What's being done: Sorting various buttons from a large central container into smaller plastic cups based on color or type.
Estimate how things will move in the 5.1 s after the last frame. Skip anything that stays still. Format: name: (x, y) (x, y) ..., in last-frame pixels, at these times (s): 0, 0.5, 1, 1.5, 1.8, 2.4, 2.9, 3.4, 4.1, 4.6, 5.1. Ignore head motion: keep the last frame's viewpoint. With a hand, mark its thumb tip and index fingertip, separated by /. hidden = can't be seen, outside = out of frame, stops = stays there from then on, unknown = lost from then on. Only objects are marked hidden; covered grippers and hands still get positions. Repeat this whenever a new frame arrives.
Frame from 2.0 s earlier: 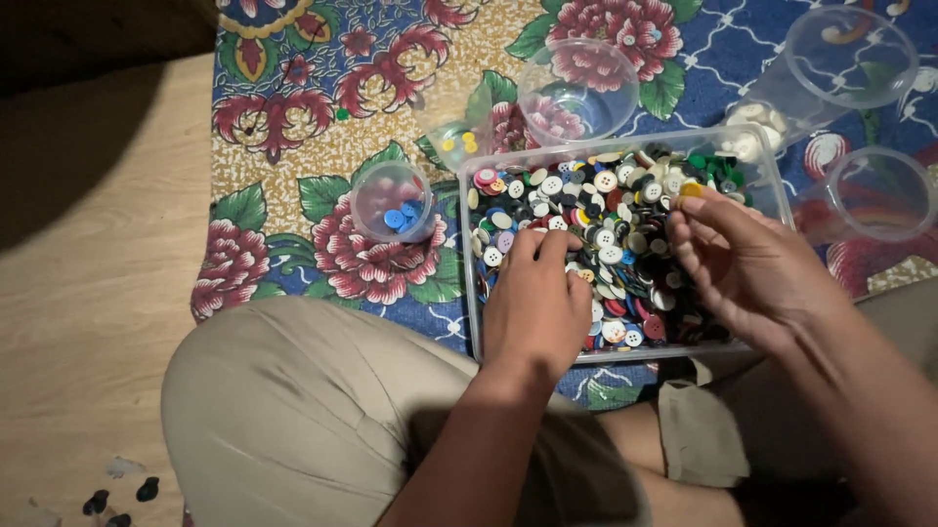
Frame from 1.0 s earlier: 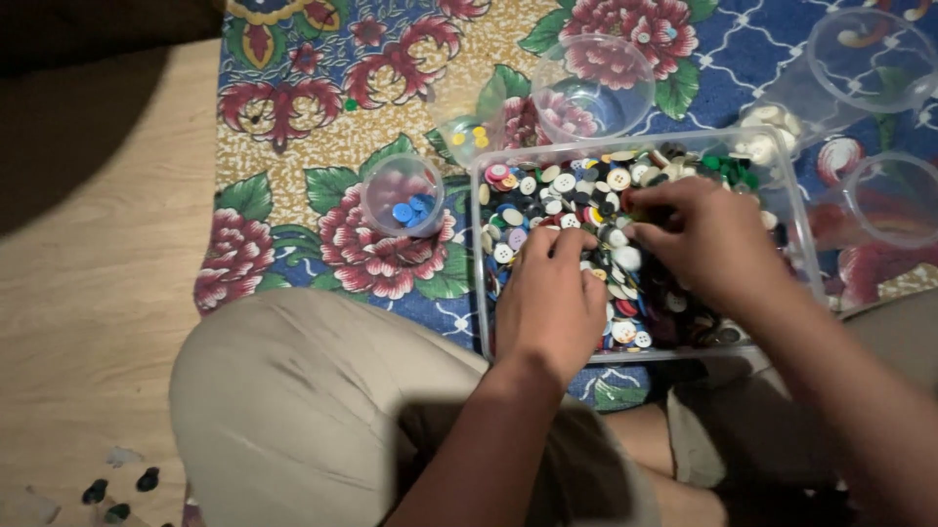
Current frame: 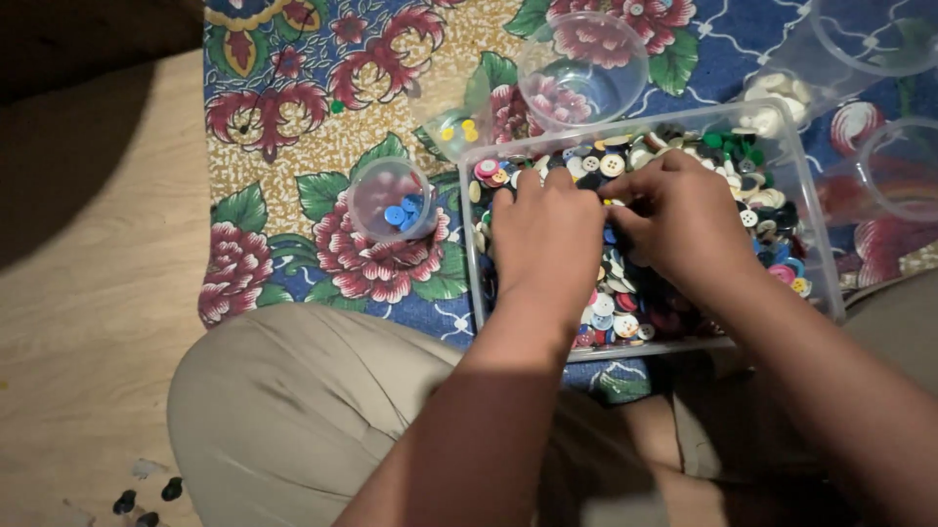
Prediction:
yellow button: hidden hidden hidden (685, 248) (612, 263) (595, 217) (483, 114) hidden hidden hidden hidden
yellow button: hidden hidden hidden (535, 236) (598, 237) hidden hidden hidden hidden hidden hidden
left hand: (598, 216)/(574, 210) (577, 223)/(586, 214) (580, 224)/(575, 220) (551, 234)/(551, 227) (593, 254)/(597, 226) (564, 285)/(554, 244) (570, 291)/(564, 260) (559, 291)/(554, 250) (561, 262)/(559, 249) (563, 255)/(564, 237) (623, 322)/(605, 338)
right hand: (616, 218)/(611, 196) (660, 214)/(655, 205) (719, 191)/(698, 180) (666, 217)/(651, 205) (634, 211)/(606, 222) (612, 222)/(608, 184) (502, 92)/(482, 82) (578, 172)/(561, 118) (599, 262)/(593, 210) (693, 287)/(645, 271) (747, 242)/(690, 232)

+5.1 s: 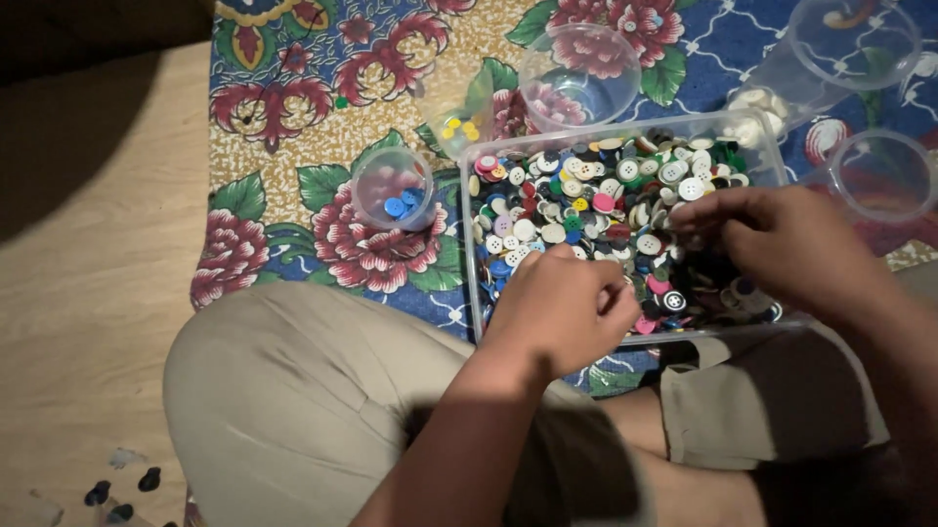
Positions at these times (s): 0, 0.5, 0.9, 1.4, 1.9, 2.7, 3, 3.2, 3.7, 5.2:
yellow button: hidden hidden hidden hidden (635, 211) (691, 215) (713, 217) (703, 218) (635, 243) hidden
left hand: (622, 296)/(605, 313) (588, 270)/(588, 234) (596, 272)/(582, 262) (571, 228)/(573, 194) (588, 185)/(584, 188) (536, 215)/(532, 212) (566, 211)/(563, 206) (588, 209)/(587, 207) (619, 247)/(630, 223) (558, 264)/(557, 231)
right hand: (736, 230)/(684, 222) (700, 246)/(672, 215) (672, 217)/(657, 181) (657, 248)/(619, 236) (636, 227)/(645, 204) (724, 231)/(706, 222) (736, 218)/(709, 197) (726, 215)/(700, 188) (654, 226)/(624, 230) (638, 172)/(615, 152)

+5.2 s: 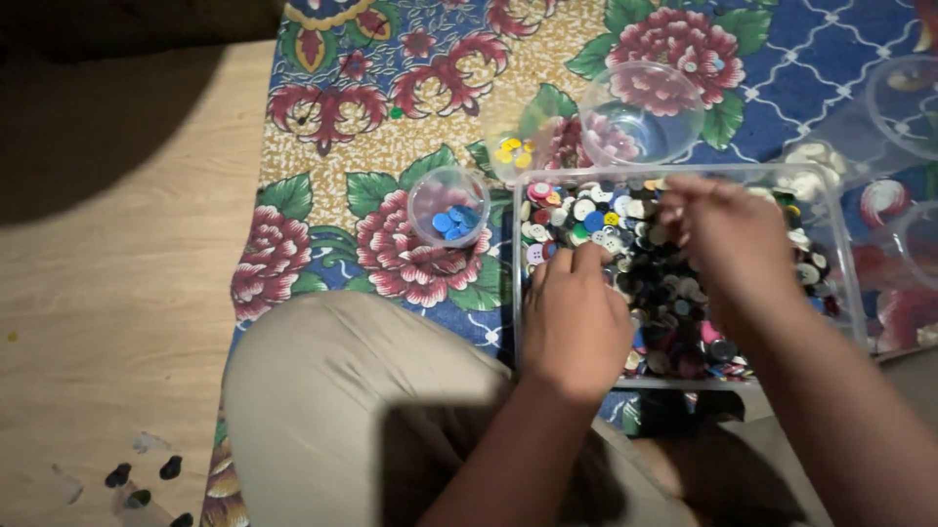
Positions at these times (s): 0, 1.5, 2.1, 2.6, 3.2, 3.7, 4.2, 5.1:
yellow button: (611, 218) (647, 271) (634, 267) hidden hidden hidden hidden hidden
left hand: (602, 294)/(602, 259) (648, 279)/(641, 276) (630, 272)/(629, 273) (572, 225)/(570, 219) (565, 150)/(562, 162) (624, 243)/(601, 205) (651, 302)/(668, 255) (615, 301)/(619, 251)
right hand: (692, 208)/(667, 185) (657, 290)/(652, 255) (746, 282)/(761, 229) (710, 291)/(697, 235) (762, 292)/(772, 229) (682, 268)/(686, 213) (715, 284)/(702, 217) (639, 300)/(627, 235)

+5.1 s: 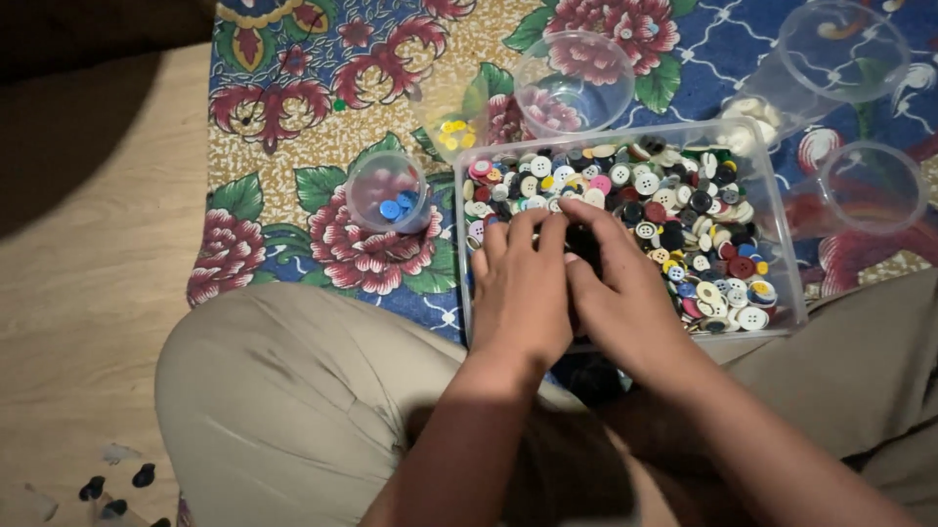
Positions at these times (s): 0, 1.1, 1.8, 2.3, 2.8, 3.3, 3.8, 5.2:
small bunch of yellow buttons: hidden hidden hidden (696, 238) (717, 233) (685, 256) (692, 257) (742, 229)
left hand: (560, 273)/(560, 224) (583, 268)/(589, 235) (573, 280)/(583, 260) (561, 301)/(579, 252) (583, 272)/(586, 253) (660, 260)/(659, 240) (658, 249)/(652, 247) (646, 266)/(642, 264)
right hand: (577, 268)/(562, 206) (672, 254)/(647, 212) (702, 262)/(682, 220) (708, 255)/(711, 237) (725, 245)/(731, 242) (702, 270)/(695, 252) (709, 273)/(708, 259) (765, 231)/(741, 208)

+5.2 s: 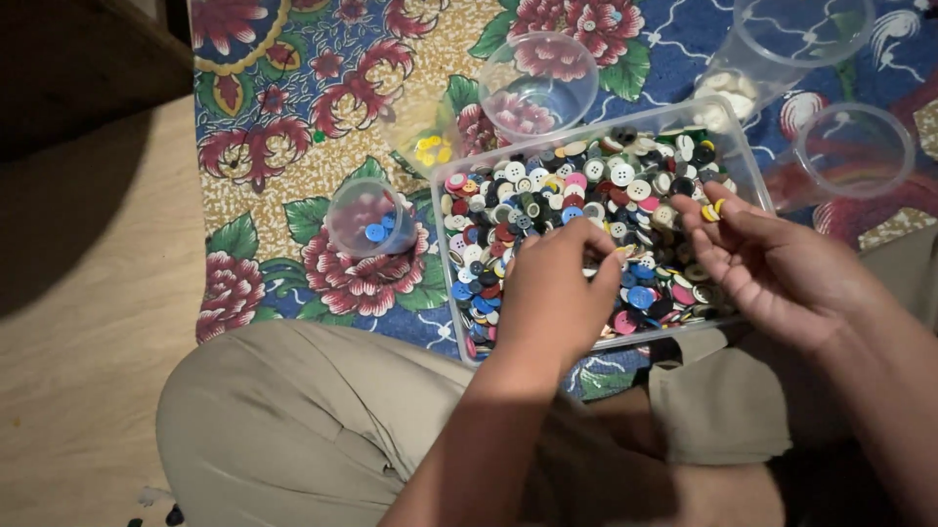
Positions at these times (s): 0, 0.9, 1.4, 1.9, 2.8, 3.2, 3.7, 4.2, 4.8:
small bunch of yellow buttons: (712, 211) (597, 248) (608, 239) (620, 228) (589, 249) (586, 246) (524, 226) (421, 113) hidden
yellow and white button: (626, 252) (569, 258) (582, 258) (567, 250) (573, 257) hidden hidden hidden hidden
left hand: (611, 263)/(607, 262) (562, 274)/(562, 265) (571, 275)/(577, 257) (562, 262)/(558, 254) (565, 275)/(566, 260) (566, 265)/(569, 249) (518, 242)/(515, 220) (407, 117)/(419, 118) (558, 277)/(549, 246)
right hand: (734, 211)/(709, 189) (614, 253)/(609, 241) (608, 266)/(590, 240) (631, 232)/(613, 216) (604, 261)/(593, 250) (605, 255)/(595, 243) (604, 235)/(585, 204) (617, 231)/(618, 197) (578, 284)/(573, 221)

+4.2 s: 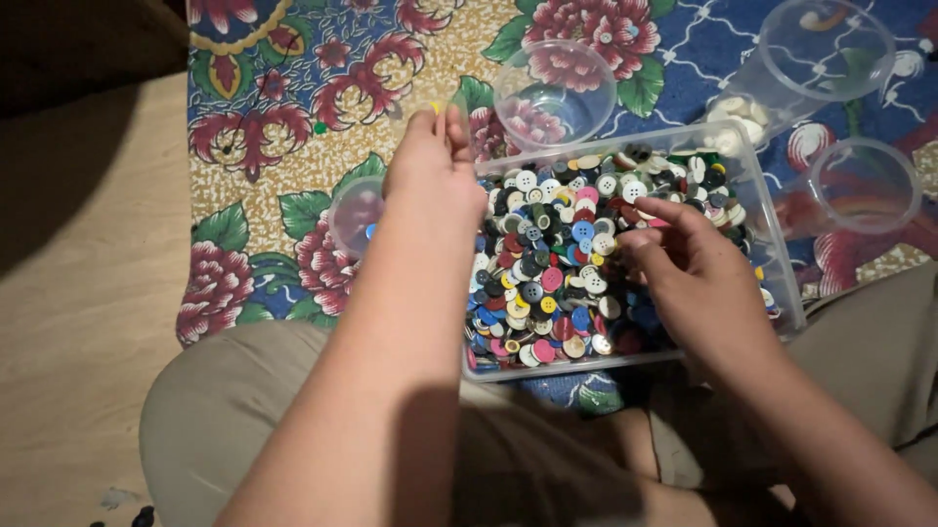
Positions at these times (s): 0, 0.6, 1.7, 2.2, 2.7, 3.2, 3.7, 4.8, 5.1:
left hand: (422, 112)/(433, 114) (570, 287)/(561, 255) (575, 316)/(571, 286) (574, 312)/(572, 286) (574, 309)/(572, 287) (564, 305)/(571, 289) (603, 349)/(594, 315) (584, 299)/(583, 277) (573, 316)/(579, 304)
right hand: (633, 245)/(634, 210) (588, 295)/(586, 231) (606, 298)/(603, 268) (606, 299)/(604, 271) (612, 287)/(606, 266) (640, 269)/(628, 247) (646, 276)/(648, 246) (613, 325)/(609, 294) (643, 289)/(641, 273)

